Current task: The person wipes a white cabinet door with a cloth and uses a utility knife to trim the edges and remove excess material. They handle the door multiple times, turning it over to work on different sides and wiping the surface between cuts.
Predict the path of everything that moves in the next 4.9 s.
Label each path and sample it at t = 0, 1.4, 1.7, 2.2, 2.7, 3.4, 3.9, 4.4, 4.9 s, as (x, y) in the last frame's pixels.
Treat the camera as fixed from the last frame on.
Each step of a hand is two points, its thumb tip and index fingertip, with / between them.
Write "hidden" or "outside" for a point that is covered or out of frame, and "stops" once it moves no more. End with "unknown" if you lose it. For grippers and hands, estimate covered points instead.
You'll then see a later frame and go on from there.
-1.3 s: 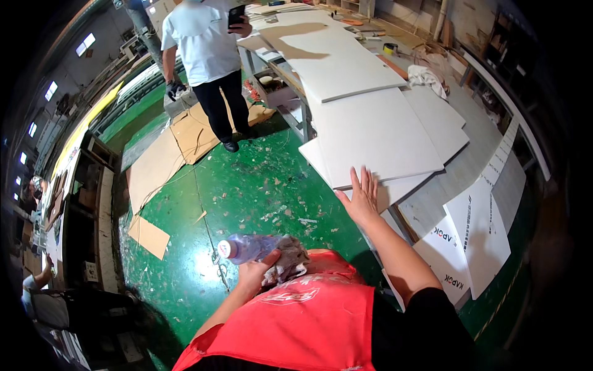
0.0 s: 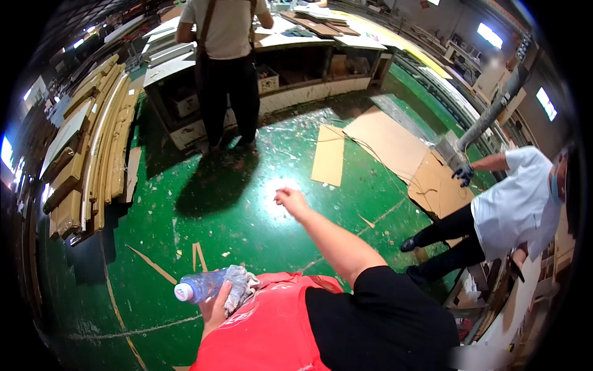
clear plastic water bottle: (202, 286) (79, 139) (92, 108) (98, 96) (112, 65) (133, 44) (140, 38) (155, 28) (176, 19)
grey cloth rag: (240, 287) (96, 153) (106, 122) (109, 110) (120, 77) (137, 57) (143, 49) (156, 38) (175, 30)
left hand: (232, 285)/(219, 273) (94, 149)/(93, 151) (105, 119)/(104, 119) (106, 107)/(104, 107) (120, 74)/(120, 74) (137, 53)/(138, 54) (144, 46)/(145, 46) (156, 37)/(159, 35) (177, 27)/(181, 27)
right hand: (276, 194)/(273, 191) (169, 147)/(173, 147) (173, 136)/(177, 137) (127, 97)/(128, 99) (150, 88)/(153, 90) (160, 86)/(162, 90) (158, 79)/(159, 83) (160, 75)/(160, 78) (166, 66)/(165, 67)

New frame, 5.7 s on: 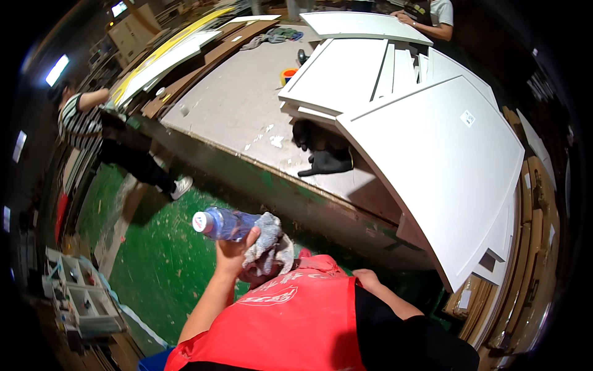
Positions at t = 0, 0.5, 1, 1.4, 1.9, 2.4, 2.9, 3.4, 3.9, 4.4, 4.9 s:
clear plastic water bottle: (225, 224) (229, 106) (242, 100) stops
grey cloth rag: (269, 249) (247, 137) (256, 137) (268, 163) (292, 128) (314, 108) (338, 135) (336, 120) (305, 100) (320, 104) (304, 92)
long narrow white cabinet door: (338, 72) (338, 72) (338, 72) (338, 72) (338, 72) (338, 72) (338, 72) (329, 77) (325, 72) (322, 72) (323, 64)
wide white cabinet door: (445, 158) (445, 158) (445, 158) (445, 158) (438, 145) (430, 121) (329, 47) stops
left hand: (255, 228)/(242, 218) (244, 115)/(239, 113) (255, 112)/(247, 108) (261, 141)/(263, 143) (287, 119)/(290, 117) (351, 128)/(363, 123) (316, 160)/(331, 144) (297, 111)/(295, 114) (287, 106)/(302, 113) (292, 109)/(304, 110) (303, 107)/(304, 108)
right hand: (352, 273)/(349, 274) (344, 251)/(339, 250) (314, 224)/(317, 223) (284, 175)/(292, 168) (413, 194)/(406, 191) (412, 249)/(388, 257) (354, 148)/(354, 145) (343, 118)/(344, 109) (296, 100)/(294, 93) (321, 103)/(313, 95) (296, 98)/(289, 92)

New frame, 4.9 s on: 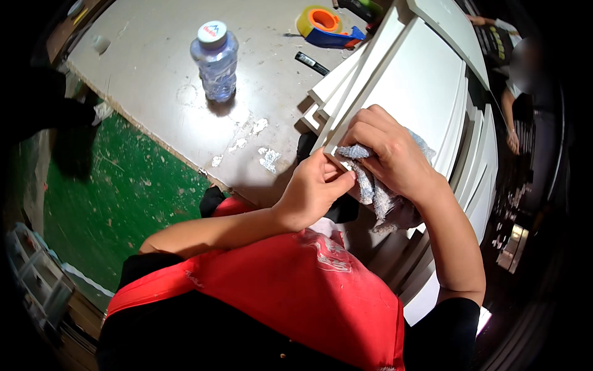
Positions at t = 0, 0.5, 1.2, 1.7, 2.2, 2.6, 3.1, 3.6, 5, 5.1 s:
grey cloth rag: (382, 178) (395, 183) (389, 174) (382, 169) (386, 176) (403, 185) (388, 273) (359, 230) (346, 223) (345, 234)
long narrow white cabinet door: (415, 88) (408, 95) (415, 87) (415, 83) (411, 87) (411, 101) (389, 111) (380, 110) (380, 100) (378, 114)
left hand: (353, 172)/(349, 160) (355, 169)/(352, 159) (350, 171)/(348, 163) (355, 170)/(355, 165) (352, 171)/(352, 165) (355, 171)/(350, 165) (325, 131)/(320, 128) (331, 131)/(328, 130) (292, 96)/(281, 89) (282, 110)/(274, 102)
right hand: (354, 156)/(352, 144) (374, 160)/(370, 149) (349, 152)/(352, 145) (347, 150)/(346, 143) (357, 155)/(355, 149) (386, 155)/(389, 149) (408, 249)/(412, 242) (389, 193)/(397, 202) (391, 183)/(381, 182) (381, 190)/(375, 195)

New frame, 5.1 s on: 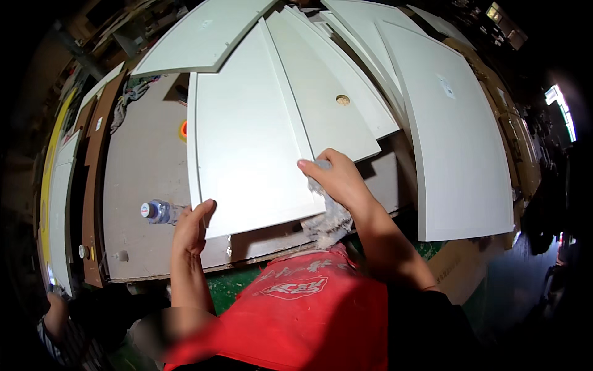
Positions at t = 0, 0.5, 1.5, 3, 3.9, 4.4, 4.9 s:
grey cloth rag: (327, 211) (343, 228) (333, 215) (203, 298) (204, 329) (197, 313) (226, 227)
long narrow white cabinet door: (252, 134) (255, 147) (234, 198) (133, 298) (315, 253) stops
black work gloves: (292, 201) (292, 201) (292, 201) (292, 201) (292, 201) (292, 201) (304, 205)
left hand: (210, 200)/(212, 198) (227, 219)/(225, 211) (223, 325)/(221, 319) (152, 350)/(156, 343) (218, 339)/(194, 308) (195, 305)/(189, 288) (256, 259)/(237, 234)
right hand: (301, 164)/(318, 166) (318, 183)/(323, 183) (302, 182)/(292, 180) (169, 277)/(174, 268) (207, 309)/(206, 307) (295, 214)/(298, 199) (299, 222)/(293, 215)

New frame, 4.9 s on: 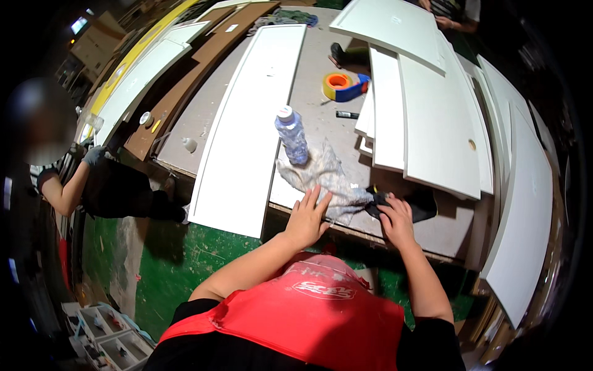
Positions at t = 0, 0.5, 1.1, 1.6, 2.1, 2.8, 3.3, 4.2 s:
grey cloth rag: (324, 181) (336, 184) stops
left hand: (327, 225)/(330, 193) (351, 234)/(353, 212) (390, 322)/(382, 313) (438, 331)/(430, 323) (459, 320)/(451, 316) (433, 336)/(426, 342) (383, 358)/(384, 361) (243, 353)/(239, 353)
right hand: (381, 217)/(380, 208) (367, 278)/(365, 273) (381, 338)/(381, 329) (423, 356)/(418, 350) (456, 330)/(452, 328) (481, 310)/(476, 310) (463, 342)/(458, 341) unknown

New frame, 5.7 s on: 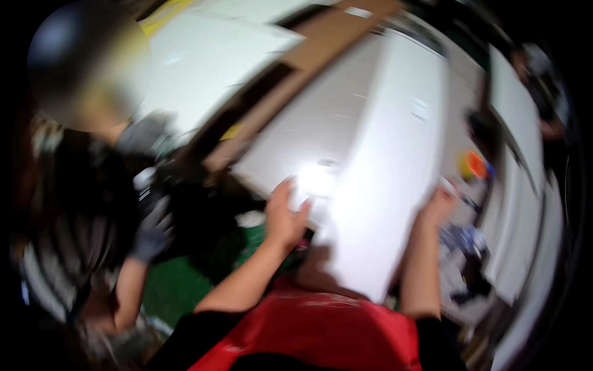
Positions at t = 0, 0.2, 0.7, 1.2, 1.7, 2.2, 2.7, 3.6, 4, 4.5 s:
clear plastic water bottle: (461, 238) (461, 238) (461, 238) (461, 238) (461, 238) (432, 179) (417, 150) (420, 148) stops
long narrow white cabinet door: (389, 167) (374, 161) (371, 156) (337, 137) (346, 113) stops
small white glue bottle: (448, 187) (426, 178) (436, 156) (424, 142) stops
small metal blade: hidden hidden hidden hidden hidden hidden hidden (435, 127) (416, 290) (438, 340)
left hand: (304, 202)/(287, 180) (293, 259)/(281, 254) (291, 264)/(287, 263) (233, 226)/(225, 222) (350, 223)/(353, 208) (408, 193)/(404, 175) (404, 173)/(396, 156) (403, 177)/(387, 151) (414, 296)/(425, 287) (434, 343)/(438, 340)
right hand: (438, 186)/(445, 182) (423, 175)/(430, 172) (429, 150)/(436, 151) (416, 141)/(426, 142) (415, 258)/(435, 252) (416, 217)/(433, 201) (429, 91)/(432, 87) (438, 122)/(436, 118) (419, 283)/(417, 282) (438, 357)/(437, 351)

